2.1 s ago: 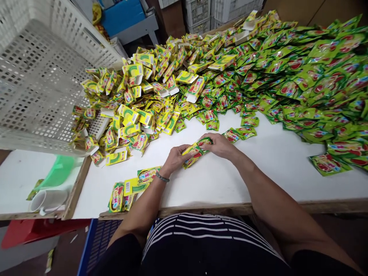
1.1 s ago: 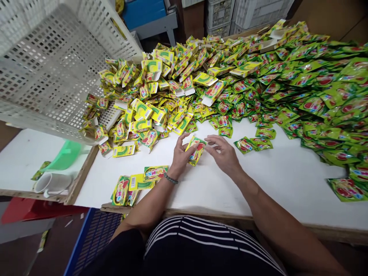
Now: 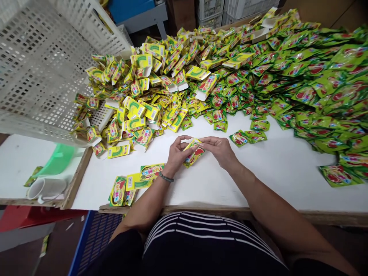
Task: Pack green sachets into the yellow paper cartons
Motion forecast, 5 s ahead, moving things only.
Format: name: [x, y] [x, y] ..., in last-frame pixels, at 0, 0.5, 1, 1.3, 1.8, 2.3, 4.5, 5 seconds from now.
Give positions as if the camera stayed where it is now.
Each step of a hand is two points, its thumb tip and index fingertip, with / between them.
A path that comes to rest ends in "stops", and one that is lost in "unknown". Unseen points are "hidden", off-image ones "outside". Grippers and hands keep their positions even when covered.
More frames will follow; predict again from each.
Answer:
yellow paper carton: [194, 153] [189, 155] [187, 155] [167, 165] [164, 161] stops
green sachet: hidden hidden hidden hidden [210, 141] [209, 145] [224, 129] [224, 130]
yellow paper carton: hidden hidden hidden hidden hidden hidden [181, 112] [200, 165]
yellow paper carton: hidden hidden hidden hidden hidden hidden [200, 119] [210, 129]
left hand: [198, 148]/[191, 139] [193, 145]/[189, 139] [192, 143]/[188, 138] [174, 158]/[172, 157] [186, 126]/[183, 128] [194, 108]/[197, 108] [176, 113]/[167, 98] [201, 160]/[194, 152]
right hand: [198, 143]/[196, 141] [198, 148]/[192, 144] [193, 147]/[187, 142] [214, 132]/[213, 125] [210, 140]/[211, 137] [209, 146]/[213, 142] [218, 127]/[221, 131] [217, 130]/[221, 131]

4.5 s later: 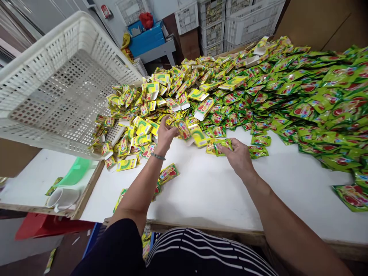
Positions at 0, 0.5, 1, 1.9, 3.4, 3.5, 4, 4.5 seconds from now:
green sachet: [223, 145] [223, 146] [224, 145] [222, 156] hidden hidden hidden hidden
yellow paper carton: [183, 129] [201, 183] [208, 177] [200, 168] [189, 173] [189, 171] [187, 172] [189, 175]
yellow paper carton: [198, 136] [209, 145] stops
left hand: [178, 131]/[171, 118] [202, 175]/[196, 167] [209, 187]/[201, 175] [201, 175]/[199, 161] [197, 164]/[193, 157] [195, 161]/[190, 153] [196, 166]/[192, 157] [198, 168]/[191, 159]
right hand: [216, 143]/[221, 146] [216, 146]/[222, 147] [219, 145]/[223, 144] [218, 158]/[215, 153] [198, 161]/[198, 156] [200, 158]/[202, 149] [197, 162]/[198, 157] [196, 163]/[199, 163]

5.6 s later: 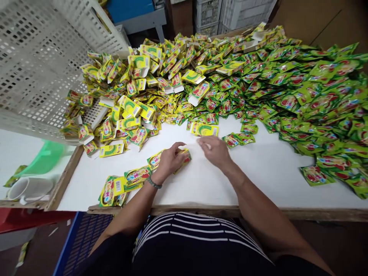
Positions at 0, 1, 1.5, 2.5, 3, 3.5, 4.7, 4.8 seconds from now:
yellow paper carton: [183, 158] hidden hidden [143, 180] stops
yellow paper carton: [204, 130] [204, 130] [204, 130] [204, 130] [204, 130] [190, 143] [194, 162] [194, 160]
green sachet: [231, 141] [218, 147] [212, 144] [213, 135] [208, 140] [204, 144] stops
left hand: [187, 153]/[184, 147] [188, 124]/[187, 126] [173, 126]/[173, 125] [209, 137]/[200, 132] [203, 137]/[198, 143] [196, 133]/[193, 139] [206, 161]/[199, 154] [206, 161]/[199, 153]
right hand: [202, 141]/[198, 141] [216, 146]/[216, 139] [211, 141]/[210, 134] [206, 133]/[209, 130] unknown

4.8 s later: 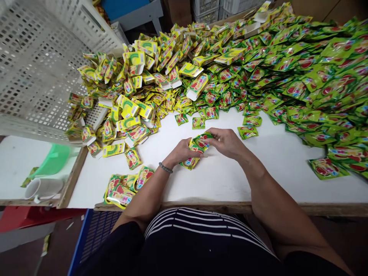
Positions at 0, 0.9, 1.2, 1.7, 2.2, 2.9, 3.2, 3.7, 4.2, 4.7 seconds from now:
yellow paper carton: [192, 157] [190, 157] [191, 155] [192, 143] [191, 149] [192, 147] [191, 148] [188, 148] [185, 154] [145, 167]
yellow paper carton: hidden hidden hidden [136, 136] [136, 136] [136, 136] [136, 136] [136, 136] [136, 136] [144, 133]
left hand: [204, 157]/[198, 149] [203, 153]/[197, 147] [203, 151]/[196, 143] [198, 141]/[191, 128] [195, 139]/[190, 133] [195, 140]/[189, 134] [192, 140]/[188, 135] [189, 138]/[187, 134] [189, 145]/[186, 144] [148, 143]/[132, 132]
right hand: [203, 140]/[202, 142] [198, 139]/[198, 141] [192, 143]/[197, 151] [195, 137]/[197, 128] [196, 137]/[199, 140] [196, 138]/[194, 136] [196, 140]/[194, 135] [197, 140]/[190, 137] [188, 146]/[184, 142] [192, 136]/[190, 138]

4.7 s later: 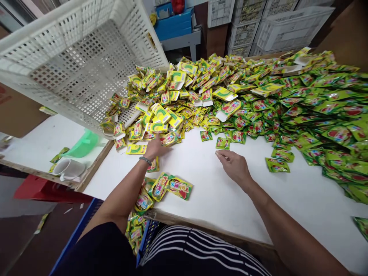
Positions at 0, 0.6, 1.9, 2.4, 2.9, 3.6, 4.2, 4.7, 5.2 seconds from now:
yellow paper carton: [170, 139] [198, 146] [191, 164] [194, 165] [214, 169] [215, 176] [214, 173] [214, 172] [213, 169]
green sachet: hidden [210, 138] [215, 143] [223, 156] [225, 159] [229, 165] [225, 161] [220, 162] hidden
left hand: [171, 148]/[159, 135] [205, 161]/[205, 145] [192, 172]/[188, 164] [197, 174]/[189, 151] [213, 179]/[210, 162] [221, 174]/[218, 168] [219, 170]/[216, 165] [219, 169]/[217, 163] [215, 161]/[209, 151]
right hand: [218, 153]/[215, 154] [215, 142]/[212, 136] [209, 143]/[212, 144] [218, 156]/[221, 156] unknown

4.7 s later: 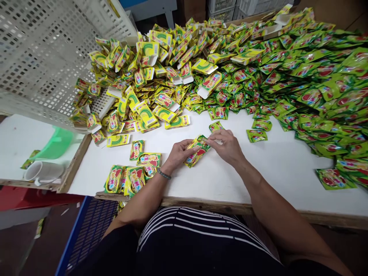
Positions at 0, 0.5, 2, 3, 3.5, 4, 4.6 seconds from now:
yellow paper carton: [195, 153] [194, 149] [186, 157] [168, 152] [165, 155] stops
yellow paper carton: [178, 122] [178, 122] [178, 122] [178, 122] [178, 122] [181, 114] [197, 154]
yellow-green sachet: hidden hidden hidden [187, 103] [204, 109] [225, 116] [210, 136]
left hand: [201, 148]/[199, 143] [196, 141]/[191, 132] [191, 145]/[188, 138] [168, 143]/[171, 142] [163, 141]/[165, 136] [186, 122]/[184, 116] [208, 146]/[202, 140]
right hand: [204, 140]/[206, 143] [202, 138]/[199, 138] [192, 152]/[188, 146] [189, 106]/[189, 101] unknown

